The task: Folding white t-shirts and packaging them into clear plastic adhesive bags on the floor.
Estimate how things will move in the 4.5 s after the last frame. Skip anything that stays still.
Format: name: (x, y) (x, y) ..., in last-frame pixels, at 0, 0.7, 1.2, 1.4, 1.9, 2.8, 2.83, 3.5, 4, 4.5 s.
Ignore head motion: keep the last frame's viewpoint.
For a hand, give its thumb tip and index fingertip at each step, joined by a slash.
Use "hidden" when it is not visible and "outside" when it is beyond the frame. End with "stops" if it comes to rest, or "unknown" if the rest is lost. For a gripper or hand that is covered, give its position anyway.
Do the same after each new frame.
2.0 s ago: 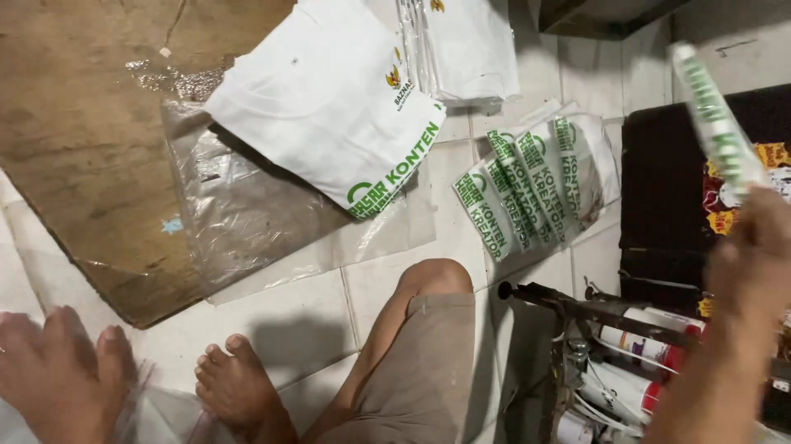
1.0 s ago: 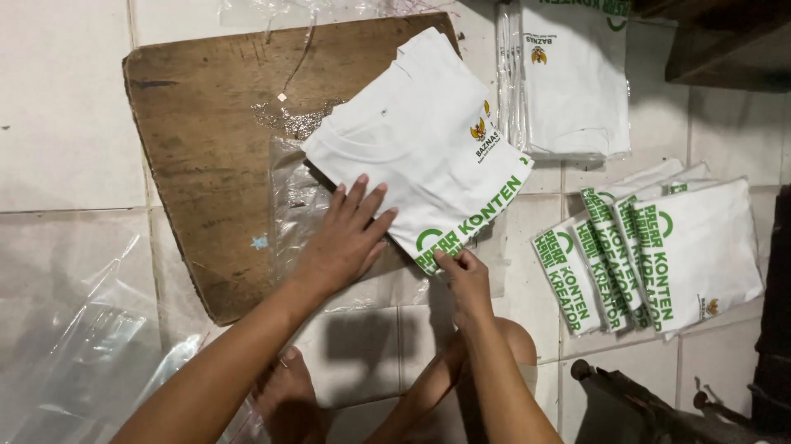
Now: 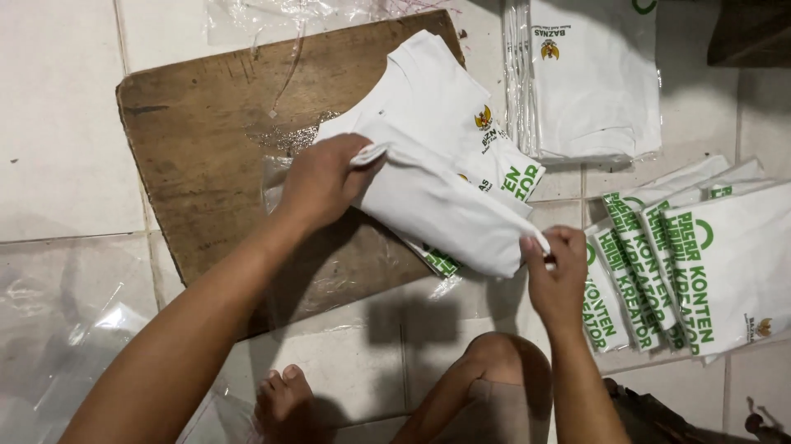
folded white t-shirt: (445, 203) (431, 260) (382, 340) (390, 339) (403, 343) (390, 361) (388, 360) (349, 388) (340, 347) (365, 350)
clear plastic adhesive bag: hidden (61, 393) (56, 392) (91, 361) (167, 259) (206, 223) (207, 224) (171, 236) (185, 223) (179, 232)
left hand: (372, 169)/(375, 156) (304, 339)/(299, 316) (220, 321)/(188, 293) (241, 300)/(218, 273) (315, 293)/(302, 246) (286, 320)/(269, 304) (283, 314)/(269, 304) (248, 308)/(255, 305) (256, 312)/(252, 319) (233, 312)/(235, 314)
right hand: (525, 243)/(524, 248) (415, 248)/(412, 212) (380, 352)/(388, 313) (396, 354)/(405, 311) (413, 349)/(418, 308) (398, 350)/(404, 317) (395, 349)/(400, 317) (360, 374)/(366, 338) (353, 332)/(357, 298) (376, 331)/(380, 300)

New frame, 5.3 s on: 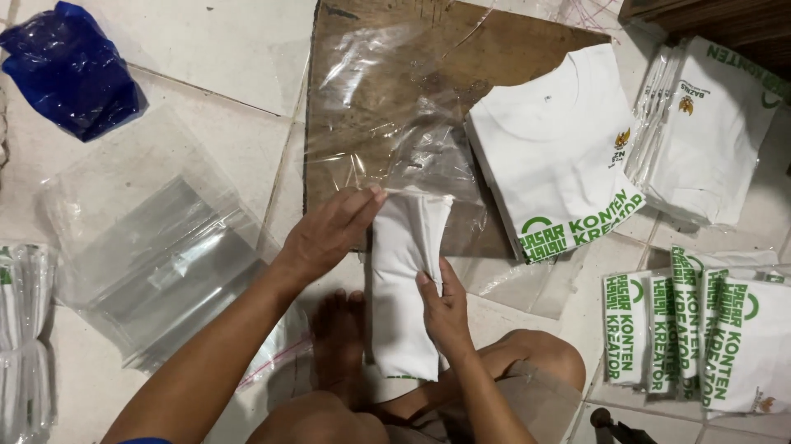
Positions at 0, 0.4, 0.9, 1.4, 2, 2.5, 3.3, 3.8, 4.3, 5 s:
folded white t-shirt: (407, 286) (401, 283) (396, 289) (390, 275) (368, 229) (374, 196) (416, 172) (406, 183) (391, 182) (373, 180)
clear plastic adhesive bag: (377, 117) (370, 141) (361, 165) (382, 171) (357, 166) (357, 158) (372, 152) (377, 150) (362, 150) (347, 147)
left hand: (360, 216)/(384, 197) (379, 261)/(405, 243) (406, 285)/(409, 245) (360, 230)/(347, 221) (366, 240)/(346, 232) (335, 228)/(341, 233) (413, 272)/(420, 256) (388, 231)/(383, 257) (371, 263)/(376, 273) (382, 249)/(365, 240)
right hand: (425, 275)/(427, 249) (415, 266)/(416, 244) (408, 277)/(407, 252) (403, 272)/(405, 247) (396, 263)/(398, 261) (431, 242)/(429, 245) (450, 242)/(484, 251) (425, 265)/(432, 242) (365, 241)/(361, 205) (310, 195)/(292, 167)

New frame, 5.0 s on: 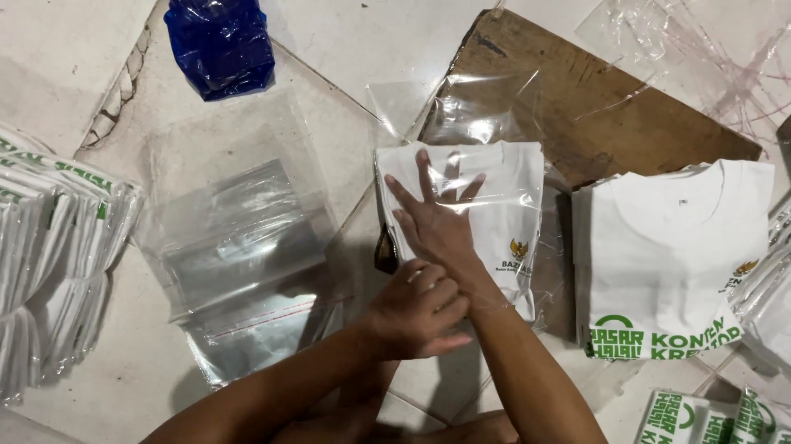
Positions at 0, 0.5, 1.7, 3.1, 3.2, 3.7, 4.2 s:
folded white t-shirt: (463, 224) (451, 232) (453, 224) (516, 348) (496, 306) (443, 251) (443, 245)
clear plastic adhesive bag: (457, 191) (450, 194) (459, 201) (515, 355) (495, 311) (445, 240) (444, 232)
left hand: (469, 316)/(456, 301) (390, 261)/(380, 262) (372, 233)/(376, 246) (348, 269)/(349, 296) (352, 193)/(355, 209) (389, 240)/(367, 223) (383, 191)/(371, 190)
right hand: (395, 218)/(386, 185) (515, 323)/(535, 305) (528, 266)/(519, 281) (743, 381)/(723, 395) (720, 301)/(696, 301) (502, 254)/(520, 252) (533, 157)/(534, 162)

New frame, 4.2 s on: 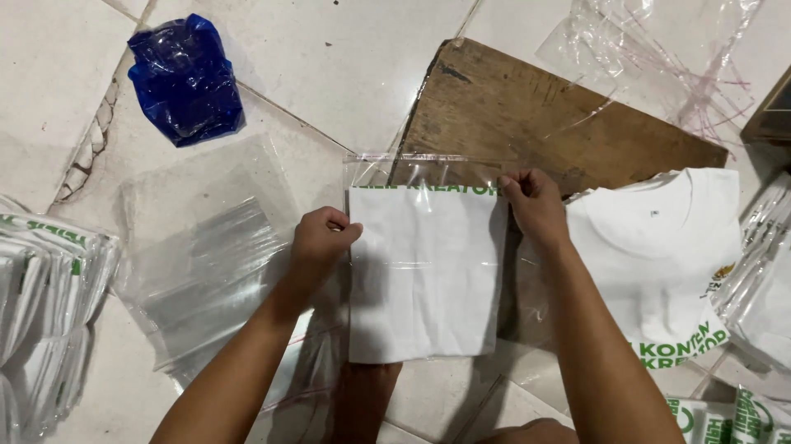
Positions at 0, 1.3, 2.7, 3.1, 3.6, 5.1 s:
folded white t-shirt: (424, 271) (427, 274) (421, 273) (425, 270) (423, 267) outside
clear plastic adhesive bag: (424, 259) (426, 263) (421, 262) (425, 259) (423, 267) outside
left hand: (360, 223)/(349, 222) (346, 175)/(353, 176) (354, 165)/(356, 162) (357, 178)/(355, 159) (342, 193)/(353, 187) outside
right hand: (505, 179)/(507, 183) (353, 151)/(365, 155) (501, 167)/(508, 168) (499, 182)/(494, 165) (505, 188)/(502, 188) outside

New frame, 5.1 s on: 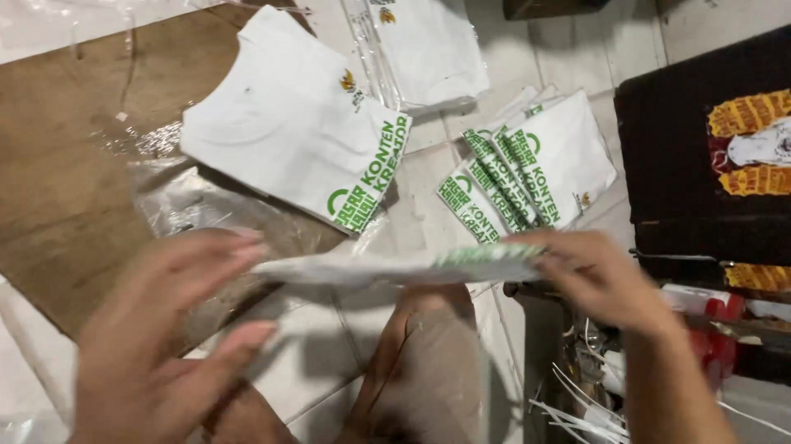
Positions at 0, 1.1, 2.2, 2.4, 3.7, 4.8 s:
folded white t-shirt: (402, 265) (564, 159) stops
clear plastic adhesive bag: (402, 265) (564, 159) stops
folded white t-shirt: (297, 123) (297, 123) (298, 126) (298, 126) (320, 159) (272, 305)
left hand: (258, 324)/(246, 264) (268, 288)/(258, 265) (277, 249)/(270, 222) (273, 196)/(275, 159) (255, 118)/(241, 116) outside
right hand: (539, 264)/(509, 246) (324, 211)/(325, 198) (355, 217)/(360, 228) (376, 200)/(382, 210) (325, 151)/(335, 118) (287, 319)/(280, 289)

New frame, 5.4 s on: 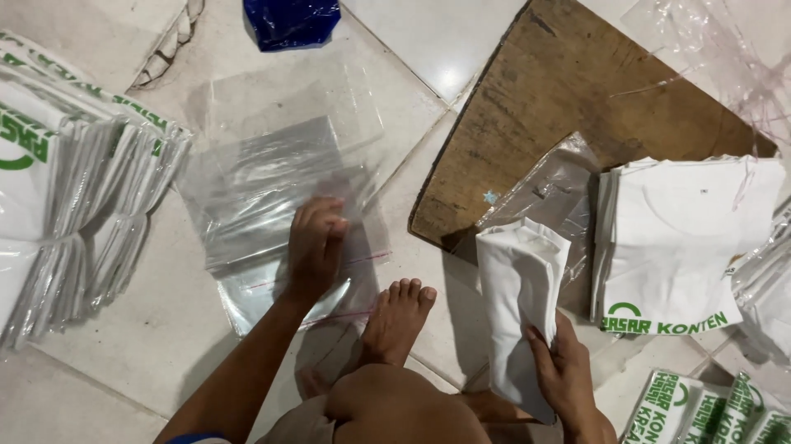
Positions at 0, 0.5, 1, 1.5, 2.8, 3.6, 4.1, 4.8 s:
folded white t-shirt: (523, 314) (557, 328) (543, 328) (542, 333) (509, 277) (498, 270) (484, 259) (490, 234)
clear plastic adhesive bag: (290, 173) (480, 104) (502, 133) (514, 125) (563, 125) (586, 154) (556, 157) (523, 162)
left hand: (345, 223)/(350, 228) (521, 207)/(525, 193) (496, 180)/(518, 129) (455, 225)/(459, 200) (485, 195)/(513, 184) (484, 262)/(530, 263) (490, 211)/(471, 192) (477, 243)/(457, 223)
right hand: (532, 331)/(538, 306) (565, 348)/(574, 326) (556, 349)/(563, 324) (553, 347)/(558, 326) (512, 307)/(526, 282) (508, 271)/(509, 247) (496, 258)/(495, 240) (495, 268)/(494, 259)

